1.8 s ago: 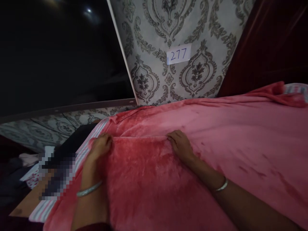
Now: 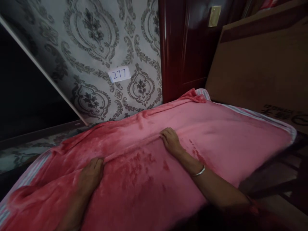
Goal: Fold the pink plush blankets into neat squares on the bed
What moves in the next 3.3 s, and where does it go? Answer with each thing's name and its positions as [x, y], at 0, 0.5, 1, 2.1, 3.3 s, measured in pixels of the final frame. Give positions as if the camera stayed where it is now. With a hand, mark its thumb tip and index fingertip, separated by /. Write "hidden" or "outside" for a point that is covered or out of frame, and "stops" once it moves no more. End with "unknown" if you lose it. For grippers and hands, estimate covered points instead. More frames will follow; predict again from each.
pink plush blanket: [142, 160] [157, 151] [159, 148] [162, 147] [163, 147]
left hand: [101, 163]/[104, 163] [146, 140]/[145, 142] [144, 139]/[144, 141] [144, 140]/[142, 141] [144, 141]/[144, 144]
right hand: [160, 135]/[159, 137] [158, 133]/[157, 134] [190, 126]/[187, 120] [194, 121]/[189, 121] [216, 114]/[210, 113]

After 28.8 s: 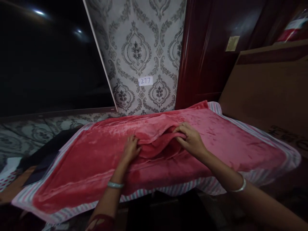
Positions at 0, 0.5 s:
left hand: [139, 146]/[138, 140] [110, 132]/[110, 131]
right hand: [176, 135]/[174, 136] [172, 156]/[159, 148]

